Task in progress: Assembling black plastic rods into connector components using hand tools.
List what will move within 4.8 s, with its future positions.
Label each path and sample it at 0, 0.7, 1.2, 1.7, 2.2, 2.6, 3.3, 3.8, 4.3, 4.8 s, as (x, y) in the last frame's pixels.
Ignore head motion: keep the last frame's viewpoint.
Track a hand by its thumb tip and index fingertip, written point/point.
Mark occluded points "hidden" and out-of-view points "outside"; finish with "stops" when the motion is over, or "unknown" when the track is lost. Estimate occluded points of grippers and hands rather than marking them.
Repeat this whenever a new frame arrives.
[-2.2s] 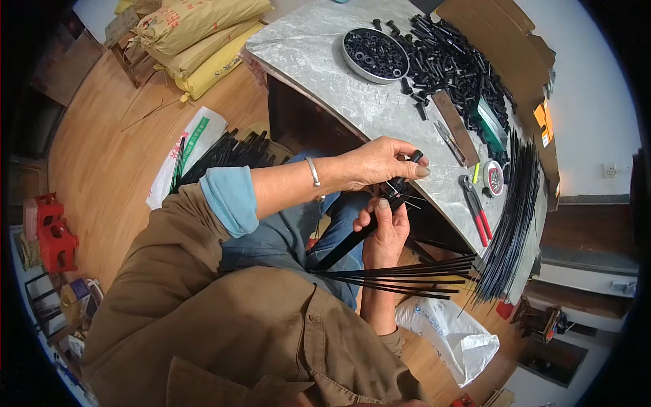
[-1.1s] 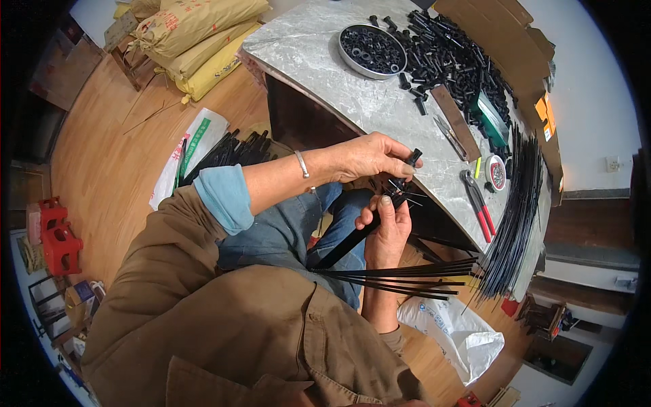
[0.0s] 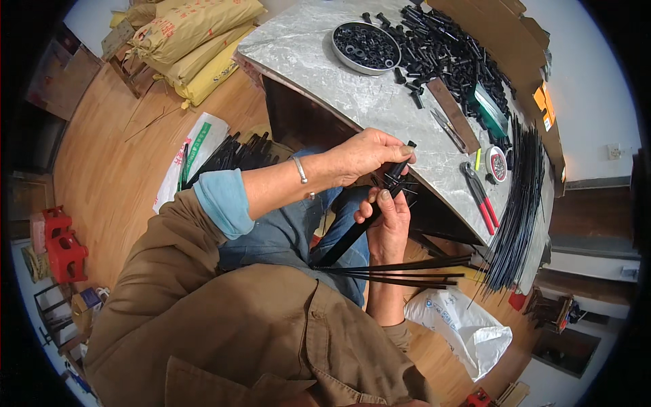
left hand: (409, 150)/(412, 164) (393, 191)/(396, 176) (394, 192)/(397, 178) (387, 185)/(396, 174) (389, 184)/(397, 173) (393, 197)/(400, 187) (387, 187)/(395, 179) (391, 189)/(402, 180) (390, 195)/(401, 184) (388, 190)/(396, 179)
right hand: (386, 191)/(381, 183) (386, 195)/(380, 189) (374, 199)/(371, 200) (378, 201)/(369, 204) (375, 200)/(368, 202) (383, 207)/(368, 208) (379, 202)/(375, 197) (392, 204)/(375, 207) (382, 206)/(370, 202) (386, 206)/(375, 208)

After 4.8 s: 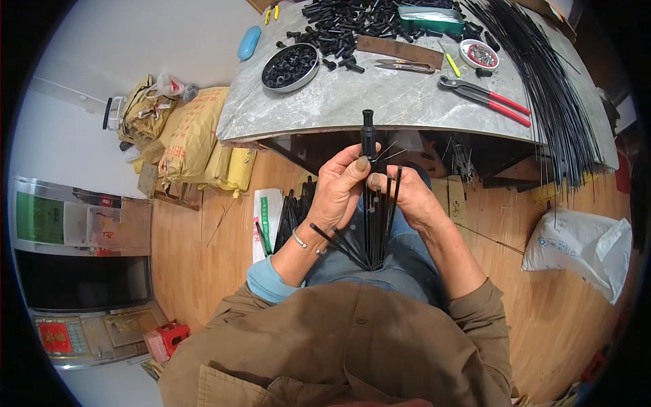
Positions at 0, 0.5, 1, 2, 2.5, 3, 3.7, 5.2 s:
black rod and connector assembly: (373, 201) (372, 201) (372, 201) (385, 199) (380, 187) (377, 183) (377, 186) (365, 191)
left hand: (364, 161)/(373, 145) (358, 162)/(371, 146) (358, 165)/(373, 147) (355, 143)/(356, 119) (375, 141)/(378, 133) (381, 148)/(379, 134) (377, 152)/(375, 138) (371, 156)/(368, 145)
right hand: (369, 175)/(367, 183) (366, 176)/(363, 181) (370, 176)/(370, 193) (386, 166)/(380, 164) (386, 151)/(382, 144) (380, 155)/(381, 139) (381, 165)/(393, 176) (365, 172)/(378, 183)

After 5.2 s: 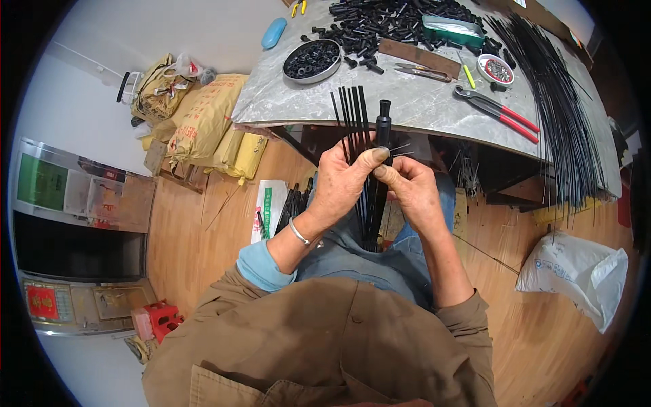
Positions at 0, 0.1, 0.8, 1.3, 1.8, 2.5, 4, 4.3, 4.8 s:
left hand: (382, 152)/(380, 142) (382, 149)/(382, 140) (377, 151)/(378, 140) (379, 154)/(380, 143) (379, 154)/(379, 146) (381, 154)/(379, 142) (386, 144)/(406, 159) (385, 143)/(403, 156) (372, 136)/(390, 146)
right hand: (375, 168)/(386, 180) (375, 167)/(387, 181) (379, 170)/(391, 180) (381, 170)/(391, 183) (374, 169)/(385, 186) (374, 167)/(388, 183) (387, 170)/(390, 152) (382, 165)/(385, 150) (394, 159)/(399, 160)

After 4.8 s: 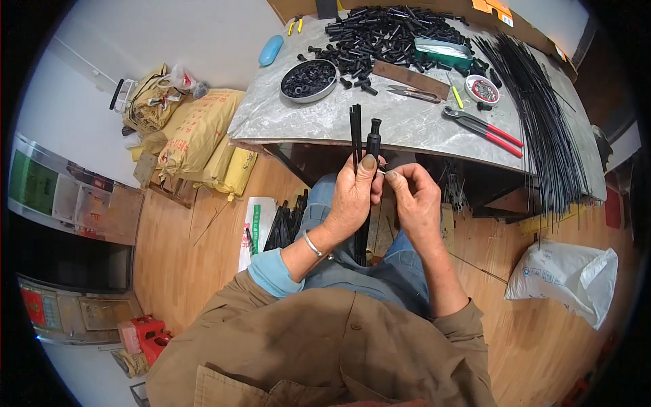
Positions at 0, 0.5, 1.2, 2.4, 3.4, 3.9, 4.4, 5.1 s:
black rod and connector assembly: (365, 195) (365, 188) (358, 187) (358, 192) (358, 194) (350, 193) (354, 193) (350, 189)
red-handled pincers: (483, 129) (483, 129) (477, 112) (404, 196) (397, 232) (377, 227) (403, 217) (413, 184)
left hand: (368, 155)/(383, 164) (370, 159)/(384, 166) (365, 152)/(379, 169) (367, 156)/(384, 172) (357, 164)/(375, 183) (348, 161)/(373, 176) (354, 158)/(380, 180) (352, 154)/(372, 177)
right hand: (387, 176)/(391, 177) (391, 171)/(389, 181) (483, 121)/(488, 120) (419, 226)/(416, 222) (402, 251)/(395, 259) (386, 238)/(385, 263) (407, 236)/(413, 248) (454, 206)/(445, 177)

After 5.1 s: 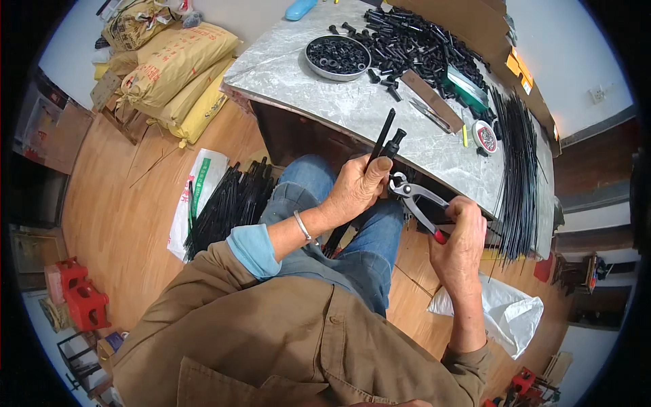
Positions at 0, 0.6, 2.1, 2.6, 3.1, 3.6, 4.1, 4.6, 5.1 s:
black rod and connector assembly: (364, 190) (367, 191) (367, 194) (366, 194) (368, 195) (371, 198) (375, 197) (376, 184) (378, 176)
red-handled pincers: (423, 206) (403, 226) (407, 220) (409, 220) (411, 217) (407, 237) (403, 237) (490, 134) (490, 124)
left hand: (387, 161)/(384, 184) (400, 168)/(388, 185) (391, 166)/(388, 189) (392, 168)/(392, 187) (395, 169)/(391, 191) (395, 164)/(394, 193) (399, 164)/(397, 199) (398, 151)/(397, 180) (398, 148)/(397, 176)
right hand: (445, 233)/(453, 210) (395, 251)/(409, 239) (413, 250)/(421, 235) (419, 247)/(419, 233) (423, 241)/(429, 220) (408, 249)/(389, 253) (398, 247)/(396, 270) (490, 142)/(495, 140) (490, 135)/(495, 137)

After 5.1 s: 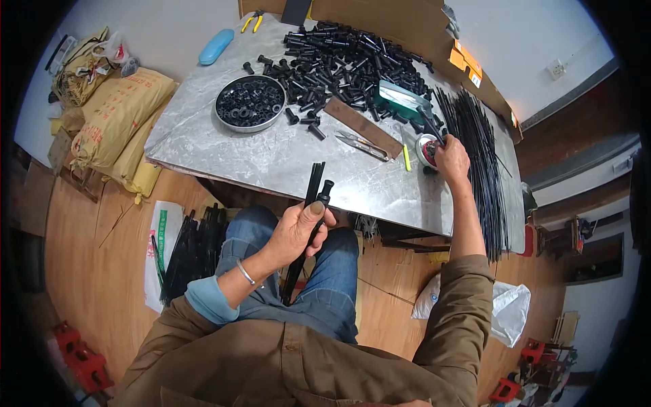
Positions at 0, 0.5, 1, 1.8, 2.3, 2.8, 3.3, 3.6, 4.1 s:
black rod and connector assembly: (305, 235) (302, 243) (298, 251) (296, 262) (278, 250) (268, 245) stops
red-handled pincers: (435, 132) (435, 127) (422, 173) (357, 227) (341, 208) (327, 217) (329, 223) (330, 226) (339, 220)
right hand: (436, 145)/(442, 145) (438, 141)/(444, 141) (409, 174)/(404, 181) (331, 221)/(325, 223) (315, 208)/(307, 212) (299, 225)/(295, 229) (304, 224)/(296, 226) (303, 228)/(297, 228) (319, 235)/(321, 237)

